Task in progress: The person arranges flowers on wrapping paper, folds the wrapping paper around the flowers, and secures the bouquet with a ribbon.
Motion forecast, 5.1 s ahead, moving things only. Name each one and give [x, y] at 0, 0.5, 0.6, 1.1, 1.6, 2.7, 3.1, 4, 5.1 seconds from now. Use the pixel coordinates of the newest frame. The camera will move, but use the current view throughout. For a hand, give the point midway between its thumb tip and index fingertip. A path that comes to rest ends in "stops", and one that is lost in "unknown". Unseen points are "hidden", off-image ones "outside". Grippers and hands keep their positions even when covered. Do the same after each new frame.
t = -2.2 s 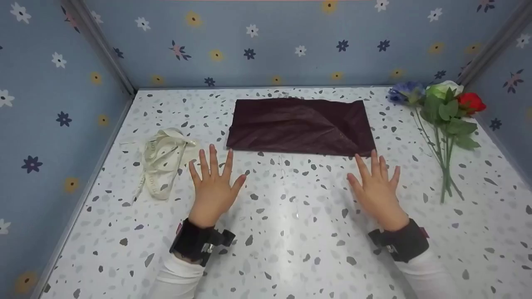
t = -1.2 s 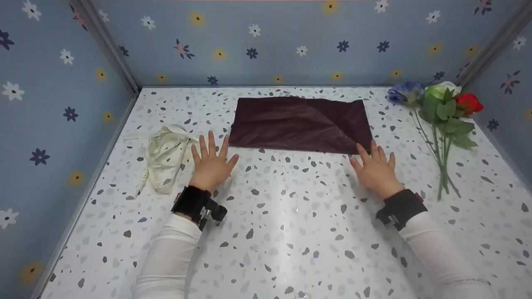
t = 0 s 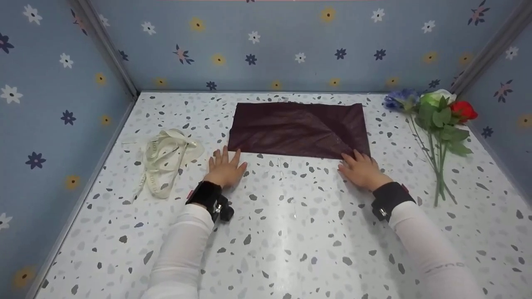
dark red wrapping paper: [299, 130] [299, 132] [299, 135] [297, 139] [296, 140] [296, 147] [294, 135] [289, 147] [286, 158]
right hand: [335, 154] [343, 145] [345, 144] [350, 152] [358, 144] [359, 152] [357, 144] unknown

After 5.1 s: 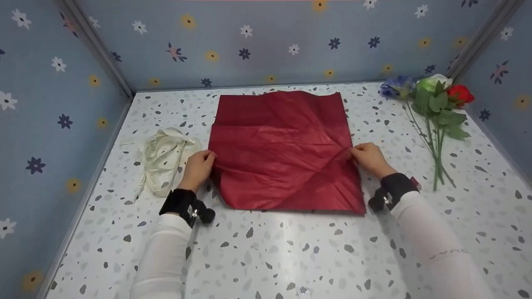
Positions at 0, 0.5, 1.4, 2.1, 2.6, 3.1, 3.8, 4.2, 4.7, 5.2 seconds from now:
left hand: [209, 153] [210, 152] [246, 157] [264, 182] [261, 181] [253, 180] [250, 175] [262, 184] stops
right hand: [344, 150] [337, 156] [325, 153] [321, 153] [321, 150] [317, 154] [315, 159] [315, 159] [312, 161] [308, 162]

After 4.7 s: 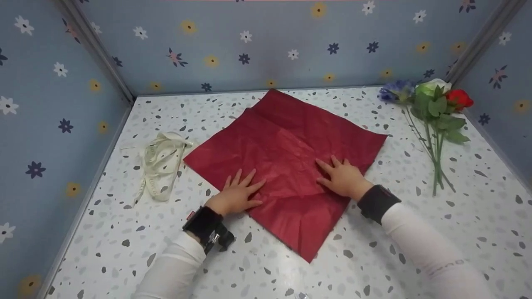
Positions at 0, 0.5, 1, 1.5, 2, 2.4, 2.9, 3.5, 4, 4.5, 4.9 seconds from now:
white rose with stem: [437, 124] [437, 124] [437, 124] [437, 124] [437, 124] [437, 124] [437, 124] [437, 124] [435, 124] [432, 123] [432, 114]

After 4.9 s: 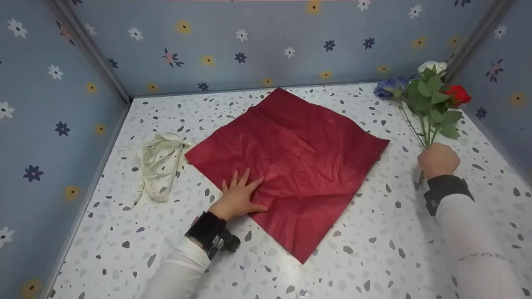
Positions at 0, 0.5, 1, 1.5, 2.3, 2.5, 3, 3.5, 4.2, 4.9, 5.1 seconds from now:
white rose with stem: [429, 109] [426, 84] [384, 62] [330, 68] [294, 109] [289, 118] [285, 121] stops
right hand: [421, 156] [414, 139] [375, 122] [331, 125] [302, 151] [299, 156] [295, 161] [294, 167] [292, 169] [303, 155] [313, 146]

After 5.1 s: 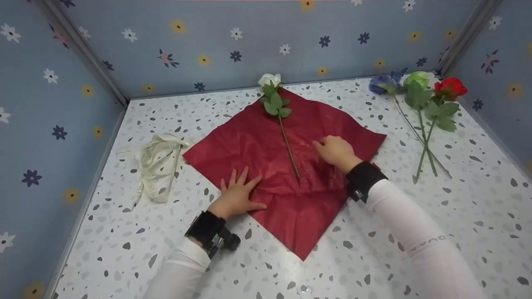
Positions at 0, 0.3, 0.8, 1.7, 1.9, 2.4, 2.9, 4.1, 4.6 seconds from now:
red rose with stem: [434, 122] [434, 122] [434, 122] [434, 122] [434, 122] [433, 122] [434, 119] [411, 86] [369, 71]
right hand: [310, 142] [330, 132] [375, 119] [414, 152] [412, 159] [411, 164] [414, 159] [394, 136] [362, 129]

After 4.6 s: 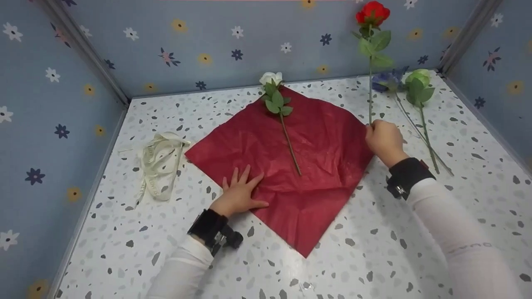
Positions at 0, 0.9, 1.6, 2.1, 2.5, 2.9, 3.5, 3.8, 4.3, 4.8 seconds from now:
red rose with stem: [371, 68] [304, 79] [280, 115] [269, 123] stops
right hand: [364, 127] [316, 141] [300, 161] [297, 166] [296, 168] [294, 172] [293, 171] [294, 169] [303, 150] [343, 130]

